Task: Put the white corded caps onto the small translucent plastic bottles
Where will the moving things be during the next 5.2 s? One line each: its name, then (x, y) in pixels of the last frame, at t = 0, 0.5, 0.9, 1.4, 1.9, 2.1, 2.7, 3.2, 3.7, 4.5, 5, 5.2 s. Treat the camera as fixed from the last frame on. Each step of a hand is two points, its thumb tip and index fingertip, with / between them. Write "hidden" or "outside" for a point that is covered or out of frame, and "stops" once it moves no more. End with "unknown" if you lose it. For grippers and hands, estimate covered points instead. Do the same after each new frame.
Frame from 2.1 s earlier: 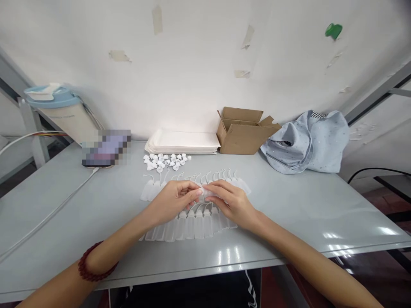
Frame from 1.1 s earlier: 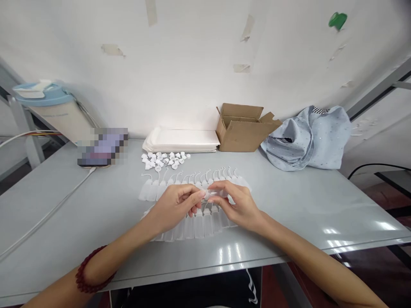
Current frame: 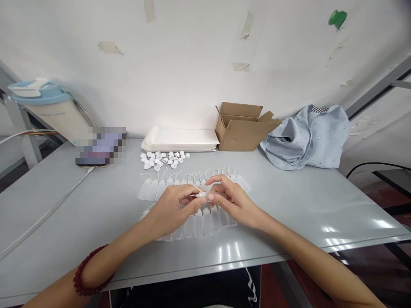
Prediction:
small translucent plastic bottle: (211, 196) (212, 191) (209, 191) (210, 193) (211, 193) (209, 194) (209, 193) (207, 193) (208, 193) (235, 153) (234, 159) (234, 159)
small white cap: (202, 195) (200, 191) (198, 193) (199, 193) (200, 194) (199, 196) (198, 198) (197, 198) (199, 197) (229, 150) (228, 156) (228, 156)
left hand: (207, 196)/(205, 208) (203, 192)/(196, 210) (202, 196)/(202, 199) (202, 185)/(198, 210) (203, 194)/(194, 216) (204, 200)/(198, 210) (198, 193)/(206, 192) (201, 201)/(199, 208) (200, 201)/(196, 210) (169, 166)/(173, 164) (174, 167)/(178, 167) (175, 168)/(177, 168)
right hand: (209, 195)/(207, 187) (214, 194)/(207, 187) (213, 190)/(206, 189) (216, 196)/(207, 188) (216, 195)/(208, 190) (214, 192)/(210, 196) (216, 192)/(208, 191) (216, 194)/(208, 189) (215, 195)/(208, 191) (239, 155)/(235, 151) (240, 162)/(238, 161) (242, 175)/(245, 176)

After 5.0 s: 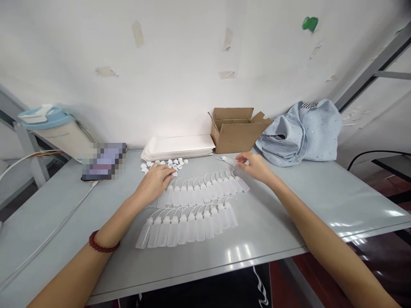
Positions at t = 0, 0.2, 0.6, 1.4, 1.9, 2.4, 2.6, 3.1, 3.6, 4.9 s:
small translucent plastic bottle: (243, 184) (243, 184) (243, 182) (216, 197) (212, 198) (212, 197) (212, 200) (212, 202) (206, 193) (208, 197)
small white cap: (175, 173) (175, 173) (177, 170) (201, 195) (203, 197) (204, 198) (203, 200) (203, 201) (196, 194) (201, 200)
left hand: (173, 175)/(178, 173) (175, 175)/(177, 175) (176, 174)/(177, 173) (203, 197)/(202, 195) (204, 197)/(204, 200) (203, 198)/(204, 205) (203, 196)/(202, 215) (205, 201)/(208, 208) (200, 189)/(197, 209) (201, 204)/(199, 212)
right hand: (237, 163)/(235, 162) (240, 176)/(243, 177) (241, 183)/(245, 185) (217, 193)/(211, 199) (210, 196)/(204, 200) (210, 194)/(209, 195) (209, 196)/(209, 197) (209, 193)/(210, 197) (210, 197)/(205, 190) (212, 191)/(211, 200)

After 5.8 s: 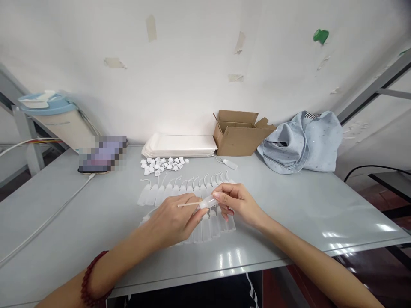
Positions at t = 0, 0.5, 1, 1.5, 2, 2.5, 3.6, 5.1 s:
small translucent plastic bottle: (211, 201) (211, 200) (230, 163) (234, 166) stops
small translucent plastic bottle: hidden hidden (236, 188) (236, 188) (236, 188) (236, 188) (215, 203) (213, 203)
small white cap: (202, 204) (203, 203) (225, 161) (228, 164) stops
small white cap: hidden hidden hidden (158, 173) (154, 169) (165, 167) (203, 200) (203, 201)
left hand: (203, 208)/(195, 219) (203, 207)/(200, 210) (152, 170)/(157, 169) (156, 173)/(160, 171) (155, 170)/(154, 168) (168, 171)/(165, 167) (204, 201)/(203, 203) (203, 204)/(207, 207)
right hand: (213, 193)/(214, 204) (212, 192)/(215, 201) (234, 163)/(237, 162) (234, 167)/(236, 167) (237, 166)/(236, 164) (235, 184)/(236, 182) (212, 198)/(206, 208) (209, 192)/(206, 194)

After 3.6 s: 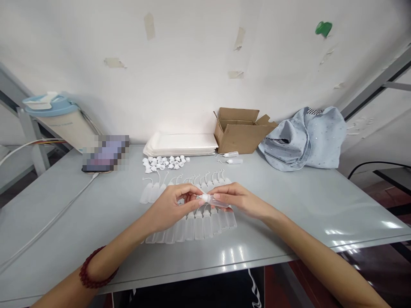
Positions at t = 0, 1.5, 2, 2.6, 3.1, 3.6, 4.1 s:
small translucent plastic bottle: (216, 200) (214, 200) (211, 194) (210, 191) (209, 193) (209, 196) (212, 198)
left hand: (205, 199)/(204, 201) (204, 201)/(208, 204) (203, 193)/(200, 203) (200, 190)/(198, 209) (201, 198)/(199, 207) (203, 195)/(195, 214) (201, 203)/(204, 206)
right hand: (213, 196)/(207, 205) (210, 190)/(207, 191) (210, 191)/(207, 191) (212, 190)/(206, 189) (213, 188)/(213, 197) (212, 199)/(206, 195) (210, 195)/(209, 204)

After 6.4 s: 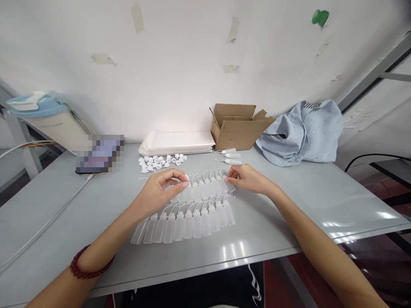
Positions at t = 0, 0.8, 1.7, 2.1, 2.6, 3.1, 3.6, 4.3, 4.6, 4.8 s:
small translucent plastic bottle: (229, 184) (231, 176) (212, 192) (212, 197) (212, 198) (208, 195) (207, 195) (207, 194) (209, 195) (206, 190)
small white cap: (186, 178) (190, 185) (199, 191) (200, 195) (198, 196) (198, 195) (197, 195) (199, 195) (200, 197) (196, 191)
left hand: (188, 182)/(186, 184) (195, 186)/(190, 185) (201, 194)/(202, 189) (204, 198)/(207, 196) (204, 198)/(205, 198) (202, 198)/(199, 194) (202, 191)/(195, 211) (200, 196)/(199, 207) (202, 201)/(201, 206) (200, 192)/(198, 204)
right hand: (227, 179)/(231, 181) (227, 174)/(232, 180) (210, 185)/(213, 200) (208, 185)/(206, 195) (207, 188)/(203, 193) (206, 192)/(206, 199) (208, 191)/(202, 196) (209, 187)/(208, 196) (208, 184)/(219, 199) (210, 187)/(207, 192)

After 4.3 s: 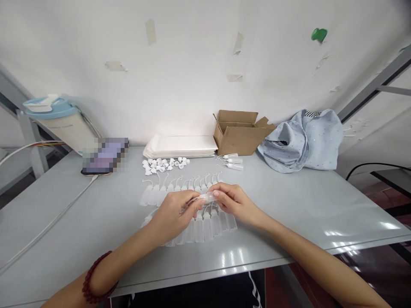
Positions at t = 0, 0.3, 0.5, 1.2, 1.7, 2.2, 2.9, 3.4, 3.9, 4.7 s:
small translucent plastic bottle: (209, 198) (211, 199) (209, 194) (210, 199) (210, 198) (211, 200) (235, 165) (237, 168) stops
small white cap: (202, 198) (203, 201) (200, 194) (203, 201) (201, 201) (203, 202) (229, 165) (230, 166) stops
small white cap: hidden hidden hidden hidden hidden hidden hidden hidden (180, 174) (192, 188)
left hand: (203, 200)/(202, 211) (205, 205)/(203, 209) (204, 195)/(201, 207) (203, 205)/(204, 207) (204, 203)/(192, 221) (203, 207)/(197, 214) (170, 173)/(174, 172) (172, 174)/(175, 171) (178, 176)/(181, 172) (193, 190)/(191, 192)
right hand: (213, 191)/(210, 200) (212, 188)/(221, 203) (213, 191)/(210, 196) (214, 191)/(214, 202) (215, 195)/(209, 197) (212, 190)/(218, 204) (238, 166)/(238, 163) (238, 171)/(239, 169) (235, 171)/(237, 168) (229, 183)/(232, 185)

